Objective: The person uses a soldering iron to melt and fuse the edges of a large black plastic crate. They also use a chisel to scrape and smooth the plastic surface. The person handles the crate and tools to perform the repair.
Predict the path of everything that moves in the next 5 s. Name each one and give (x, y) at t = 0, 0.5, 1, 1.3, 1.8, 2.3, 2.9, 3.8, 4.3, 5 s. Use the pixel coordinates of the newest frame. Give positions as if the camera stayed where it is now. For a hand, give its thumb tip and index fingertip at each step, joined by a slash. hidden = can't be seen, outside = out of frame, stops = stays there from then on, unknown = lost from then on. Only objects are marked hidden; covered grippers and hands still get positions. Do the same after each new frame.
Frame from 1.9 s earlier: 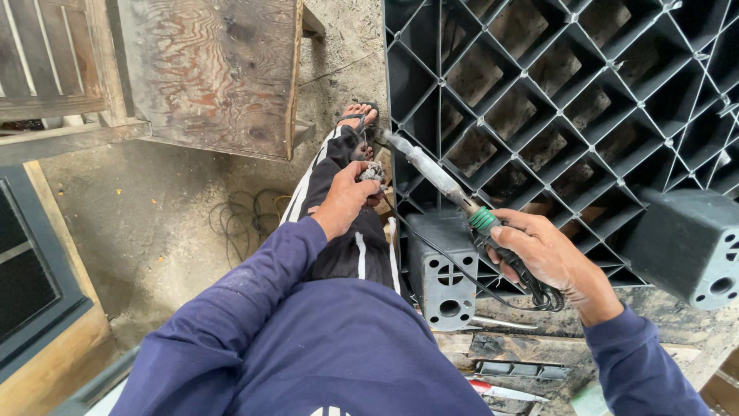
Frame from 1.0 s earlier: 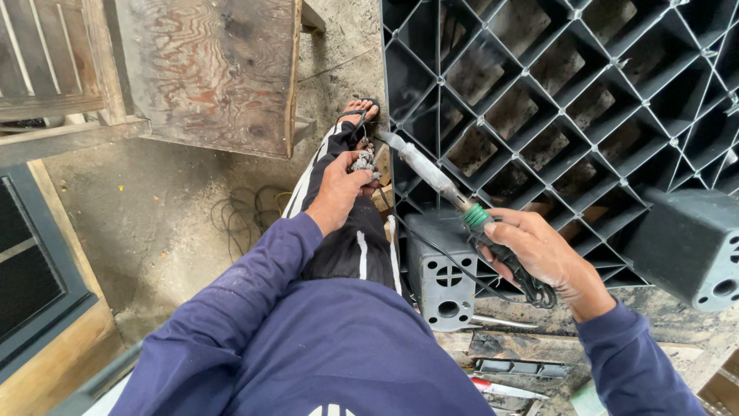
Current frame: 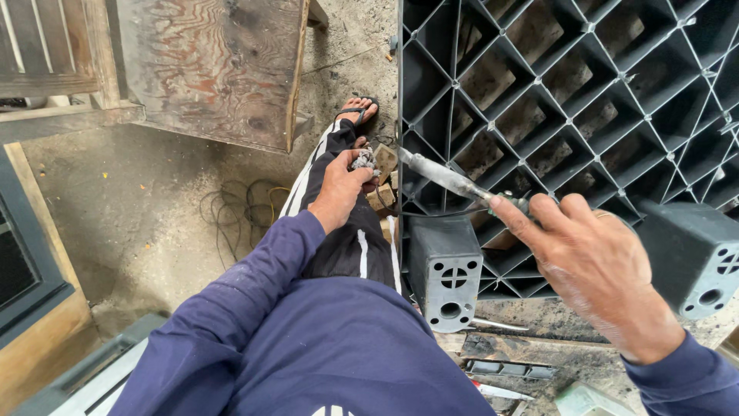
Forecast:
soldering iron with green and black handle: (478, 194) (481, 193) (475, 181) (478, 180) (542, 224) (540, 229) (508, 232) (482, 209) (478, 205) (480, 196)
small crumpled gray rag: (365, 161) (365, 159) (366, 158) (366, 153) (409, 138) (405, 136) (424, 125) hidden hidden hidden
left hand: (371, 171)/(369, 158) (371, 169)/(370, 156) (373, 169)/(372, 156) (371, 162)/(373, 149) (417, 145)/(401, 141) (408, 141)/(400, 132) (424, 125)/(419, 119) (401, 145)/(409, 133) (404, 147)/(411, 135) (406, 154)/(411, 134)
right hand: (548, 232)/(491, 191) (544, 230)/(493, 187) (547, 215)/(489, 177) (544, 222)/(503, 181) (523, 281)/(548, 234) (522, 288)/(517, 240) (506, 283)/(497, 248) (493, 263)/(507, 213) (490, 255)/(498, 206) (493, 249)/(501, 197)

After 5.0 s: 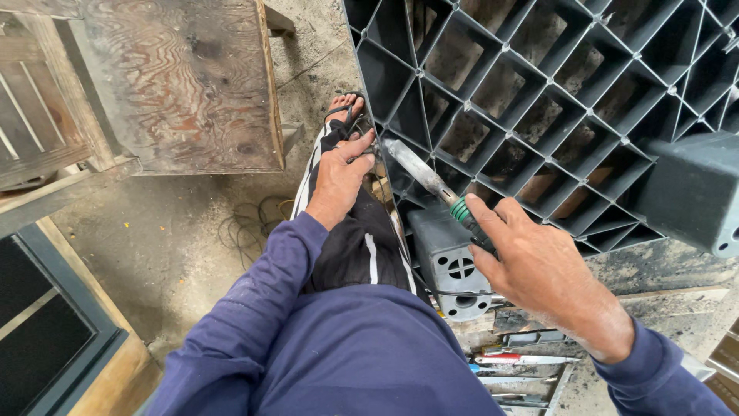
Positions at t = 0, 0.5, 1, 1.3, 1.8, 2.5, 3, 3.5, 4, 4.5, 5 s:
soldering iron with green and black handle: (448, 196) (459, 207) (555, 306) (626, 403) outside outside outside outside outside stops
large black plastic lattice crate: (552, 92) (552, 92) (552, 92) (552, 92) (552, 92) (552, 92) (552, 92) (552, 92) (552, 92) (552, 92) (577, 130)
small crumpled gray rag: hidden hidden (391, 129) (381, 159) (446, 213) outside outside (589, 393) (708, 389) stops
left hand: (371, 159)/(374, 135) (372, 158)/(376, 131) (400, 142)/(399, 133) (390, 166)/(388, 160) (467, 232)/(479, 224) outside outside outside/(613, 414) outside outside (612, 392)/(620, 367)
right hand: (473, 253)/(472, 192) (475, 259)/(477, 203) (486, 299)/(507, 240) (497, 321)/(515, 259) (554, 358)/(566, 311) outside outside outside outside outside (581, 406)/(611, 386)

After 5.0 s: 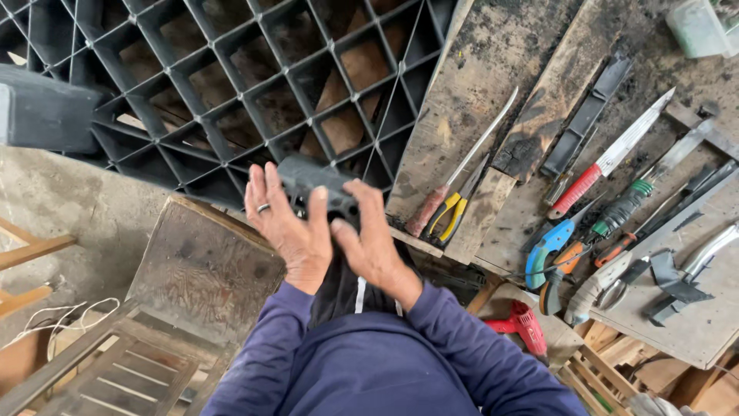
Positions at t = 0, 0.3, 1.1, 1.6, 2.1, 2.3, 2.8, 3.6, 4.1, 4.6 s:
large black plastic lattice crate: (231, 75) (208, 92) (256, 89) (249, 111) (223, 57) (185, 48) (23, 5) outside outside outside
left hand: (319, 192)/(266, 170) (243, 221)/(202, 206) (393, 80)/(336, 51) (374, 83)/(318, 61) (327, 129)/(273, 104) (310, 140)/(248, 120) (124, 153)/(120, 141) (133, 157)/(110, 134) (83, 145)/(74, 142) (79, 203)/(98, 205)
right hand: (338, 229)/(348, 187) (276, 297)/(268, 233) (408, 96)/(418, 76) (392, 105)/(400, 83) (342, 157)/(353, 130) (320, 162)/(324, 128) (206, 137)/(194, 115) (214, 134)/(200, 115) (208, 131)/(193, 114) (183, 124)/(168, 108)

